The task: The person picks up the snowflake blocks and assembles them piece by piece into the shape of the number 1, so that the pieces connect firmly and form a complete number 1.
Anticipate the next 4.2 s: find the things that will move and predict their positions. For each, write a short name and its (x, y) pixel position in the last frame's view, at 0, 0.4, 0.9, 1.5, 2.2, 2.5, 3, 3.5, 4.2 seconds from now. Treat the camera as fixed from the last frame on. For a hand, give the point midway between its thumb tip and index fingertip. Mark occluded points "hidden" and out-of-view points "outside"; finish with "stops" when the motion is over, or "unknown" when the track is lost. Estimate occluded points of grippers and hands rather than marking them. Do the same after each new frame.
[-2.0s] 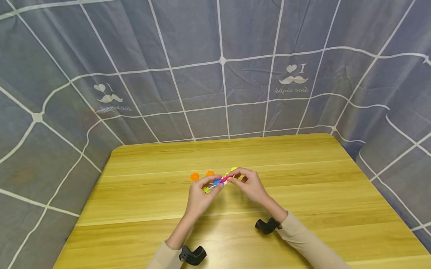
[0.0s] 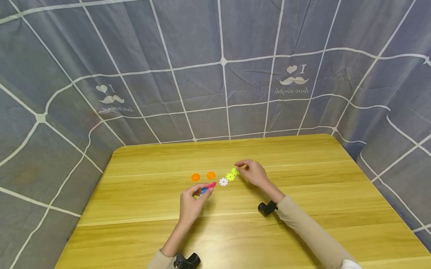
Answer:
multicolored snowflake block chain: (204, 191) (205, 191) (205, 190) (207, 187) (209, 184) (210, 182) stops
left hand: (210, 188) (211, 188) (212, 188) (213, 185) (215, 182) (215, 181) (216, 180) stops

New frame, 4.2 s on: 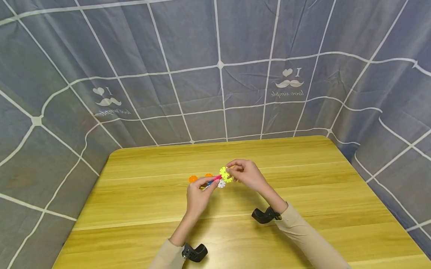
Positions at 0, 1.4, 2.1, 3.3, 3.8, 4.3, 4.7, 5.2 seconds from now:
multicolored snowflake block chain: (209, 182) (208, 183) (207, 186) (209, 185) (211, 193) (211, 197) (208, 197) (203, 195)
yellow snowflake block: (224, 172) (223, 173) (222, 174) (222, 175) (220, 179) (218, 181) (216, 181) (208, 179)
left hand: (217, 180) (216, 179) (215, 180) (217, 181) (214, 184) (214, 185) (212, 184) (205, 181)
right hand: (224, 169) (222, 171) (222, 173) (223, 174) (222, 178) (220, 180) (223, 177) (227, 177)

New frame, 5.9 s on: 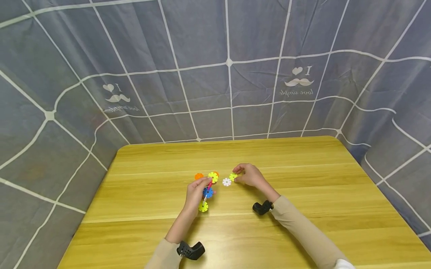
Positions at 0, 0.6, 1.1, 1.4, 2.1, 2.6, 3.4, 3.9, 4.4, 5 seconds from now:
multicolored snowflake block chain: (208, 193) (209, 193) (209, 193) (211, 195) (214, 195) (216, 195) stops
yellow snowflake block: (213, 177) (214, 177) (213, 177) (215, 179) (219, 179) (221, 180) (224, 181) (224, 182) (226, 181) (228, 182)
yellow snowflake block: (233, 177) (233, 176) (235, 176) (234, 175) (233, 171) (231, 168) (227, 171) (227, 173) stops
left hand: (210, 179) (211, 179) (211, 179) (212, 181) (216, 181) (218, 181) (220, 182) (221, 182) (222, 181) (225, 181)
right hand: (231, 177) (230, 177) (233, 176) (233, 174) (232, 170) (231, 166) (226, 169) (226, 171) (228, 172) (230, 173)

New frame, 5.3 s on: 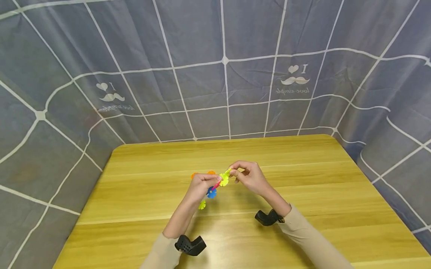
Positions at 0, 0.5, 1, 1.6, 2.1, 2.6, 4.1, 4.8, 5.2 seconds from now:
multicolored snowflake block chain: (211, 193) (212, 191) (213, 193) (209, 186) (209, 186) (206, 187) (195, 185) stops
yellow snowflake block: (224, 180) (223, 179) (223, 179) (222, 177) (222, 178) (219, 180) (207, 181) stops
yellow snowflake block: (227, 173) (226, 172) (226, 171) (227, 171) (227, 172) (223, 175) (210, 173) stops
left hand: (219, 179) (220, 178) (219, 177) (219, 177) (220, 178) (220, 178) (206, 176) stops
right hand: (227, 172) (227, 169) (227, 169) (228, 169) (229, 171) (224, 173) (222, 173) (220, 181) (221, 182)

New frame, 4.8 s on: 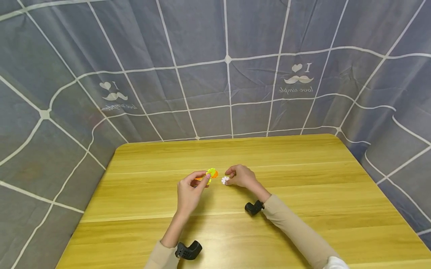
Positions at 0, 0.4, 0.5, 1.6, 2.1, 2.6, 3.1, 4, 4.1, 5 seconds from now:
yellow snowflake block: (211, 172) (211, 172) (211, 172) (213, 173) (215, 173) (217, 172) (218, 172) (218, 173) (218, 172) (221, 173)
white snowflake block: (226, 180) (225, 180) (225, 180) (227, 173) (226, 165) (225, 165) (224, 164) (224, 167) (224, 167) (227, 167)
left hand: (207, 175) (207, 175) (207, 176) (209, 175) (211, 175) (213, 175) (214, 175) (215, 175) (215, 174) (219, 175)
right hand: (223, 180) (224, 181) (224, 181) (226, 173) (226, 165) (223, 163) (222, 162) (223, 166) stops

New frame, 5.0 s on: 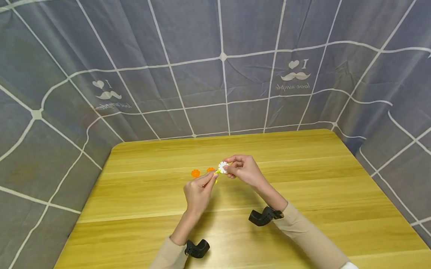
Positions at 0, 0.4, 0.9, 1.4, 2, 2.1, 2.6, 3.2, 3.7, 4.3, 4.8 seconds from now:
multicolored snowflake block chain: hidden hidden (203, 182) (203, 182) (201, 183) (201, 183) (198, 183) (190, 187) stops
yellow snowflake block: hidden hidden hidden (210, 179) (207, 180) (207, 180) (203, 181) (195, 185) stops
yellow snowflake block: (218, 172) (219, 172) (218, 170) (216, 173) (213, 175) (213, 175) (209, 176) (200, 180) stops
white snowflake block: (223, 167) (224, 169) (224, 167) (222, 169) (219, 171) (219, 171) (215, 172) (205, 175) stops
left hand: (215, 174) (216, 175) (216, 172) (217, 173) (215, 174) (215, 174) (211, 175) (201, 178) stops
right hand: (221, 166) (222, 168) (223, 164) (221, 167) (219, 169) (219, 168) (219, 168) (215, 167) (210, 170) (210, 172) (212, 167)

